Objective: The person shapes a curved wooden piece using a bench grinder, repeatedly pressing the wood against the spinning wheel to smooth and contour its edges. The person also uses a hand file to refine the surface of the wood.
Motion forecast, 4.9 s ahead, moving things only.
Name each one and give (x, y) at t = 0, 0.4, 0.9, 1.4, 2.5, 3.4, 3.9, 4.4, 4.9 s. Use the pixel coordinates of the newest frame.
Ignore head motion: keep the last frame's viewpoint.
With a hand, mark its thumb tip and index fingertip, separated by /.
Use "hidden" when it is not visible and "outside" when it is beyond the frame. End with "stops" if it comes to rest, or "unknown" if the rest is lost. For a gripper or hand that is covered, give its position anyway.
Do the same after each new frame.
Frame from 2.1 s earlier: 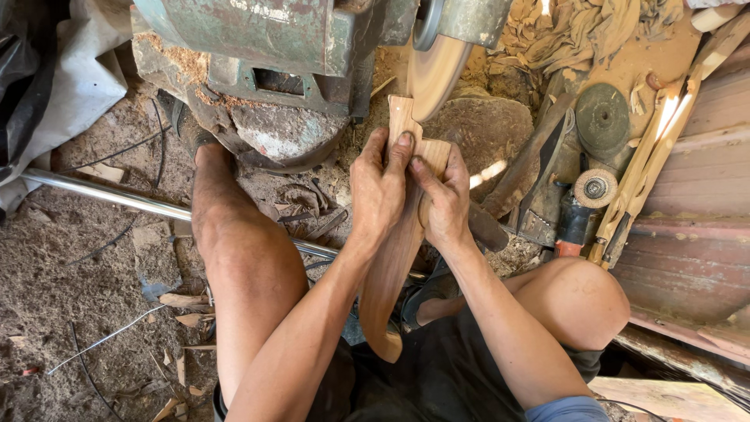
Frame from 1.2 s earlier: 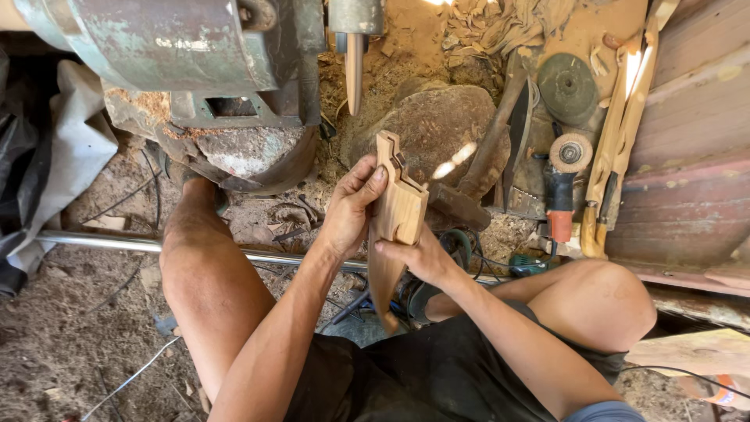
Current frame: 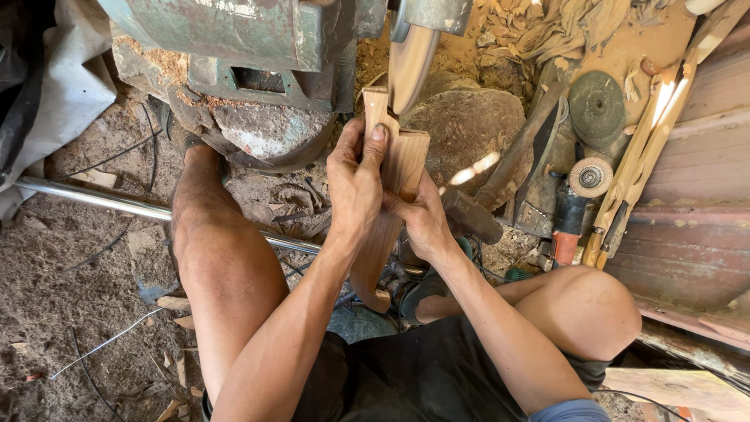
curved wooden knife sheath: (389, 205) (391, 210) (422, 207) (430, 196) (426, 192) (500, 163) (535, 143) (459, 193) (418, 194)
left hand: (380, 129)/(385, 123) (384, 135)/(391, 130) (422, 175)/(416, 153) (431, 164)/(418, 148) (418, 154)/(404, 137) (447, 146)/(447, 137) (453, 142)/(451, 136) (427, 151)/(427, 142) (411, 154)/(408, 143)
right hand: (381, 196)/(388, 160) (383, 199)/(390, 164) (406, 232)/(442, 180) (410, 220)/(460, 152) (402, 212)/(452, 146) (471, 182)/(473, 109) (497, 165)/(479, 98) (425, 211)/(468, 133) (391, 219)/(449, 153)

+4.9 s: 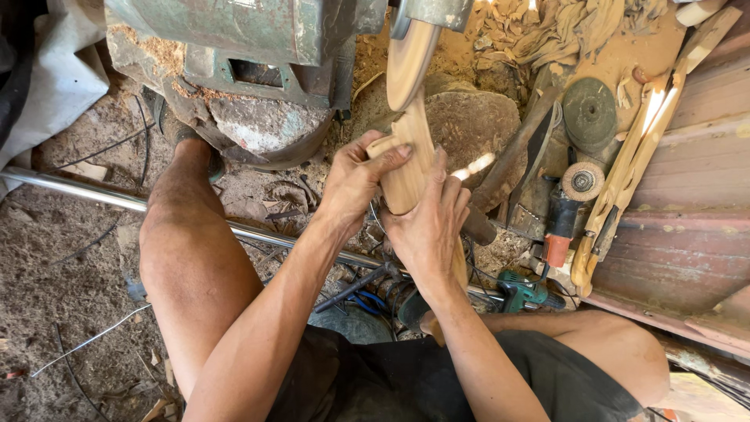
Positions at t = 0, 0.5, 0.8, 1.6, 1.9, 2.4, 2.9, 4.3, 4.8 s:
curved wooden knife sheath: (416, 193) (420, 239) (384, 223) (371, 201) (371, 206) (373, 203) (374, 207) (370, 220) (368, 213)
left hand: (411, 153)/(407, 143) (428, 186)/(416, 168) (382, 163)/(386, 155) (373, 126)/(378, 113) (375, 123)/(381, 114) (379, 125)/(381, 112) (380, 124)/(379, 112) (385, 133)/(381, 122) (362, 148)/(381, 159)
right hand: (388, 218)/(447, 154) (427, 230)/(425, 232) (389, 218)/(405, 177) (366, 180)/(386, 147) (368, 179)/(387, 146) (368, 179)/(390, 144) (370, 179)/(389, 146) (373, 188)/(389, 159) (362, 219)/(390, 188)

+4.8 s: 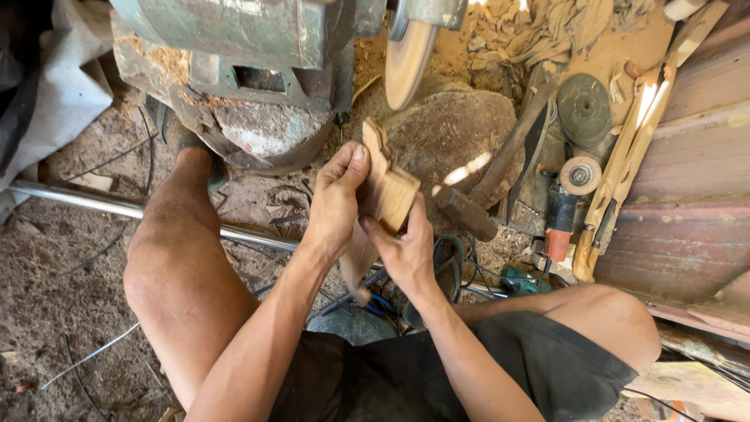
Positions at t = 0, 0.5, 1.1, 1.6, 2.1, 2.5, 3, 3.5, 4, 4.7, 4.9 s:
curved wooden knife sheath: (373, 211) (376, 233) (382, 234) (402, 227) (400, 207) (399, 210) (397, 216) (408, 241) (550, 202) (501, 173) (513, 157)
left hand: (366, 147)/(384, 158) (350, 150)/(366, 151) (353, 160)/(364, 156) (409, 173)/(404, 159) (403, 138)/(401, 132) (401, 136)/(399, 131) (394, 153)/(391, 145) (396, 175)/(408, 178) (449, 320)/(453, 293) (426, 275)/(434, 257) (424, 293)/(429, 259)
right hand: (367, 218)/(393, 186) (395, 200)/(392, 191) (352, 260)/(378, 185) (409, 201)/(423, 163) (407, 164)/(417, 130) (406, 164)/(414, 133) (399, 178)/(406, 145) (426, 228)/(401, 227) (562, 206)/(494, 180) (518, 177)/(527, 143) (520, 176)/(528, 142)

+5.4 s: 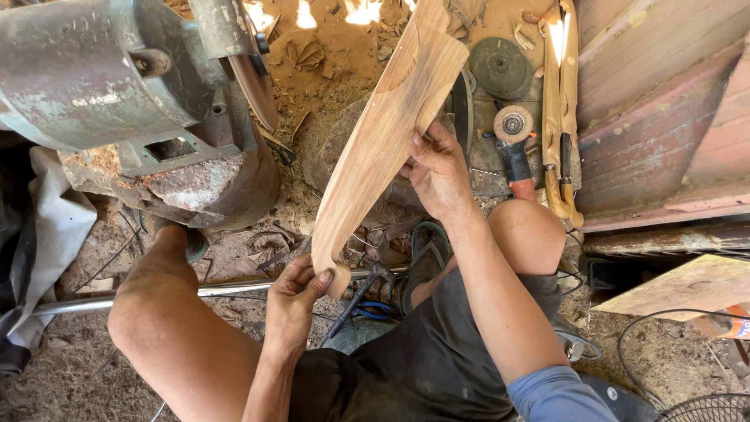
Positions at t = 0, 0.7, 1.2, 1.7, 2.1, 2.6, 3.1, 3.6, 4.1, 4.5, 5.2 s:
curved wooden knife sheath: (381, 141) (353, 185) (263, 257) (309, 249) (387, 254) (302, 218) (6, 300) (40, 278) (25, 284) (11, 287) outside
dark curved machete blade: (462, 111) (462, 111) (462, 111) (462, 111) (462, 111) (462, 111) (444, 138) (447, 121) (255, 265) (258, 273) (196, 312)
left hand: (328, 275)/(322, 250) (232, 266)/(240, 258) (285, 259)/(282, 244) (309, 254)/(320, 246) (400, 280)/(403, 275) (338, 297)/(329, 259) (23, 363)/(94, 285) outside/(19, 246) outside/(17, 259) outside outside/(3, 247)
right hand: (415, 139)/(407, 121) (434, 138)/(430, 128) (377, 246)/(369, 236) (435, 215)/(437, 220) (473, 186)/(477, 184) (464, 176)/(487, 168) (434, 164)/(433, 161) (433, 207)/(422, 210) (397, 319)/(387, 332) (404, 316)/(400, 329) (272, 332)/(290, 341)

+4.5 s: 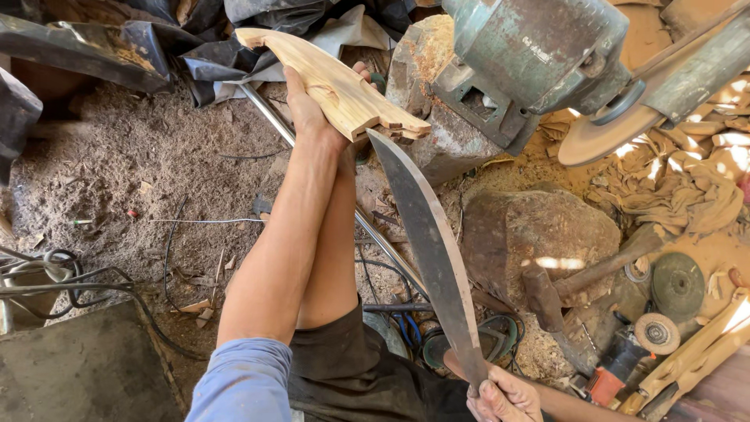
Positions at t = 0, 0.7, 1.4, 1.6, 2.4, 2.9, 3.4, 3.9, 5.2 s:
curved wooden knife sheath: (328, 84) (383, 94) (374, 96) (352, 77) (349, 66) (371, 97) (390, 130) (354, 99) (540, 107)
dark curved machete blade: (428, 240) (414, 228) (407, 224) (399, 210) (386, 201) (399, 229) (406, 251) (368, 216) (492, 281)
left hand: (283, 69)/(345, 61) (342, 74)/(404, 79) (333, 92)/(410, 97) (310, 60)/(388, 68) (311, 59)/(378, 70) (332, 96)/(407, 112) (357, 106)/(414, 117) (342, 81)/(372, 97) (497, 78)/(576, 104)
right hand: (489, 392)/(472, 394) (439, 298)/(439, 317) (421, 258)/(410, 275) (436, 295)/(421, 309) (418, 278)/(407, 293) (407, 250)/(393, 266) (408, 268)/(393, 288) (379, 258)/(382, 299) (475, 282)/(461, 323)

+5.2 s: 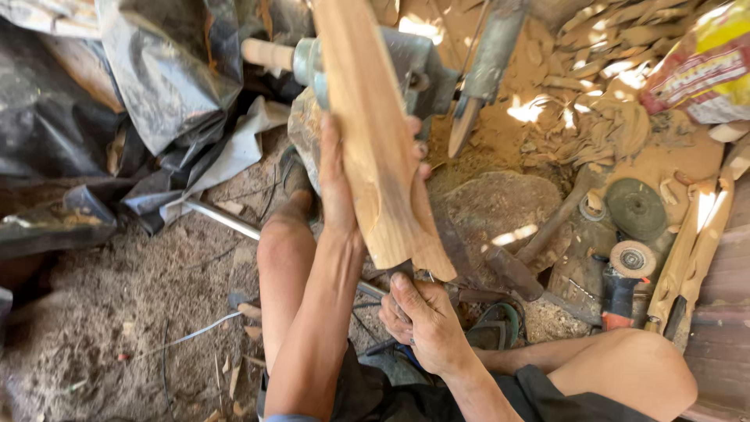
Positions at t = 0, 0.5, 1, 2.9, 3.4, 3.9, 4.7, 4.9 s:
curved wooden knife sheath: (369, 123) (371, 111) (357, 146) hidden hidden hidden (171, 96) (175, 97)
dark curved machete blade: (401, 268) (418, 281) hidden (401, 226) (406, 238) (385, 230) (357, 241) (359, 243)
left hand: (322, 119)/(397, 109) (306, 80)/(395, 68) (283, 126)/(373, 94) unknown
right hand: (404, 276)/(412, 316) (436, 294)/(417, 315) (408, 314)/(407, 342) (444, 344)/(456, 377) (447, 341)/(455, 371) (456, 362)/(474, 391) (449, 378)/(469, 401) (451, 380)/(470, 401)

